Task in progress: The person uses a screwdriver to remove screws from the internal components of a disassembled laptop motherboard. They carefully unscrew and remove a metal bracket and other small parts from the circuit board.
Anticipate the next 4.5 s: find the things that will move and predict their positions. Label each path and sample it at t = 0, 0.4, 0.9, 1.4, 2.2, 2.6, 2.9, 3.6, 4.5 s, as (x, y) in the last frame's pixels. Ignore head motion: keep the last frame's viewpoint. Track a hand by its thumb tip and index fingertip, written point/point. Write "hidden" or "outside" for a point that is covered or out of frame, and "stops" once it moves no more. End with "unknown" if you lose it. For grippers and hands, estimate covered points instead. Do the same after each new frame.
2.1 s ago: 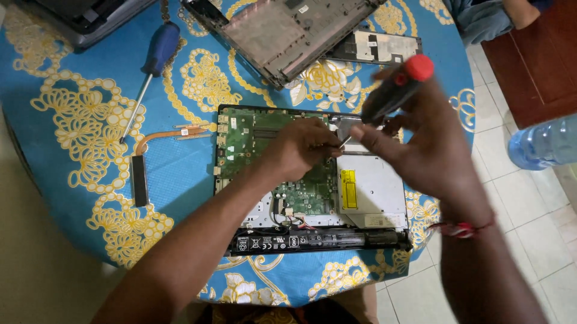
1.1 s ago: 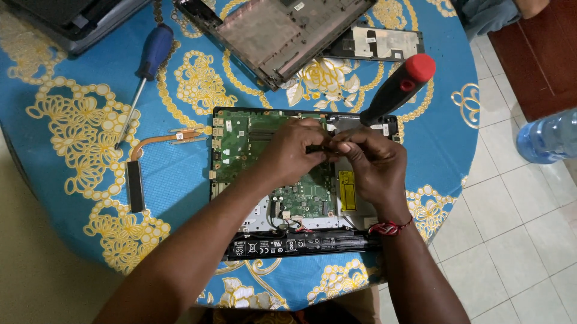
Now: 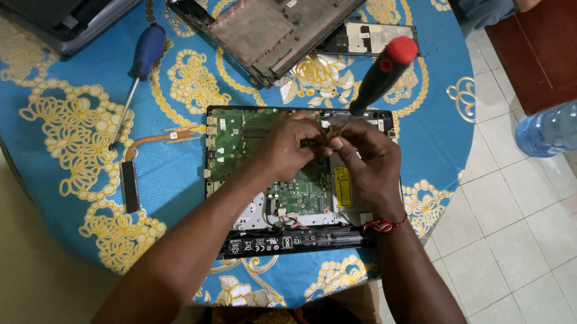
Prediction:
black screwdriver with red cap: (371, 90) (382, 102) (386, 100) (383, 101) (372, 105) (360, 98) (381, 96) (390, 93) (349, 98)
right hand: (335, 137)/(334, 136) (336, 138)/(335, 145) (336, 138)/(340, 141) (332, 139)/(336, 141) (335, 138)/(337, 141) (332, 139)/(327, 138) (341, 134)/(338, 138) (346, 131)/(342, 136) (331, 140)/(327, 132)

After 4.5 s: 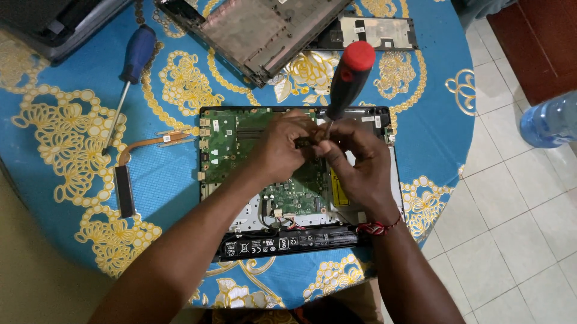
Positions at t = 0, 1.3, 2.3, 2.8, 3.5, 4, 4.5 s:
black screwdriver with red cap: (341, 97) (354, 98) (335, 76) (319, 46) (248, 24) (264, 12) (287, 20)
left hand: (326, 142)/(326, 135) (322, 147)/(327, 141) (324, 150)/(327, 138) (321, 135)/(325, 135) (304, 113)/(312, 111) (303, 112)/(311, 113) (307, 118)/(315, 118)
right hand: (324, 141)/(320, 132) (327, 138)/(329, 136) (342, 130)/(332, 119) (346, 129)/(337, 127) (330, 133)/(328, 136) (353, 84)/(355, 81) (366, 81)/(359, 77)

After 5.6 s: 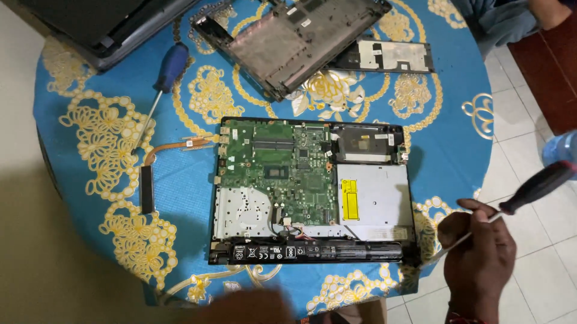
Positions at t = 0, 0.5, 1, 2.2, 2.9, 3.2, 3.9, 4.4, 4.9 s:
black screwdriver with red cap: (518, 200) (464, 187) (462, 184) (372, 183) (314, 160) (283, 171) (282, 170) (293, 135) (315, 113)
right hand: (480, 213)/(462, 203) (441, 205)/(424, 200) (439, 204)/(422, 198) (315, 204)/(311, 218) (309, 154)/(319, 149) (286, 162)/(302, 125) (281, 163)/(306, 127) (301, 96)/(314, 74) (323, 68)/(332, 58)

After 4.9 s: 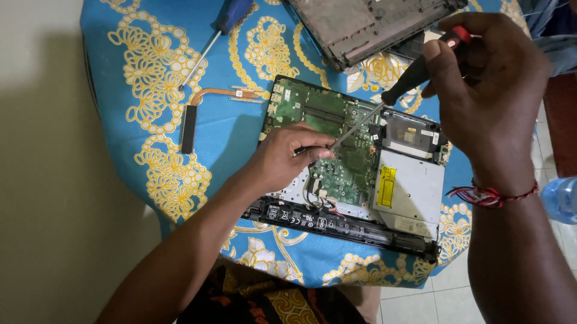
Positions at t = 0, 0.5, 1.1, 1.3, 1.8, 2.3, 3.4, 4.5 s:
black screwdriver with red cap: (399, 88) (400, 88) (382, 103) (380, 111) (370, 137) (387, 118) (392, 108) (362, 128)
left hand: (328, 152)/(335, 145) (327, 149)/(334, 145) (324, 158)/(323, 157) (325, 160)/(325, 160) (320, 168)/(324, 159) (323, 160)/(327, 158) (324, 159)/(327, 158) (321, 164)/(321, 162)
right hand: (430, 41)/(442, 33) (425, 36)/(442, 28) (397, 77)/(415, 39) (400, 88)/(397, 47) (385, 147)/(388, 99) (415, 91)/(427, 56) (419, 72)/(439, 41) (381, 120)/(376, 80)

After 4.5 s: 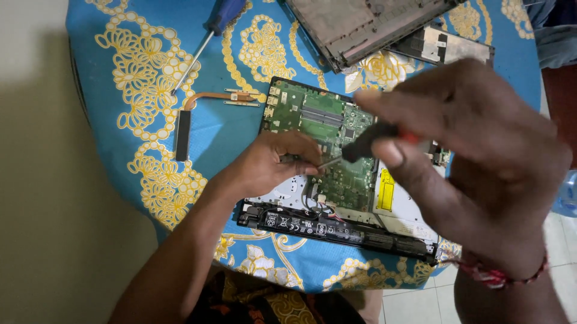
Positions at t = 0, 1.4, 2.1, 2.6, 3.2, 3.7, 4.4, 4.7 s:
black screwdriver with red cap: (362, 147) (385, 133) (391, 138) (358, 119) (362, 122) (371, 117) (370, 125) (370, 128)
left hand: (319, 171)/(319, 170) (316, 173)/(313, 170) (322, 176)/(320, 170) (321, 170)/(317, 166) (313, 170)/(304, 168) (319, 170)/(325, 162) (318, 167)/(321, 171) (319, 166)/(321, 174)
right hand: (383, 139)/(377, 95) (462, 126)/(399, 110) (438, 98)/(391, 119) (371, 143)/(330, 102) (336, 151)/(318, 139) (341, 147)/(333, 141) (335, 155)/(338, 150) (331, 155)/(335, 152)

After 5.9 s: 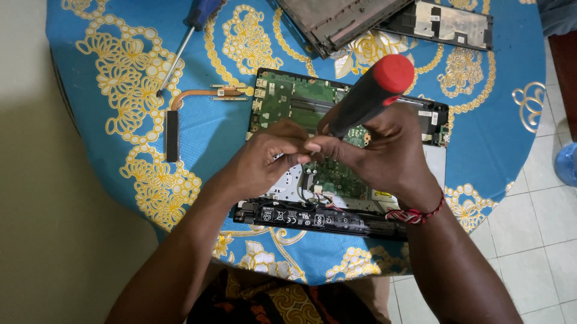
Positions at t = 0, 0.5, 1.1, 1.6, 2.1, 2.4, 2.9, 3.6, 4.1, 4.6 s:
black screwdriver with red cap: (350, 112) (348, 116) (342, 117) (359, 108) (358, 107) (356, 111) (350, 117) (335, 147) (332, 159) (323, 150)
right hand: (308, 143)/(319, 138) (304, 150)/(317, 141) (341, 128)/(362, 64) (364, 110)/(407, 57) (361, 110)/(405, 57) (351, 119)/(404, 62) (347, 130)/(351, 68) (326, 110)/(368, 126) (336, 127)/(358, 130) (315, 123)/(340, 134)

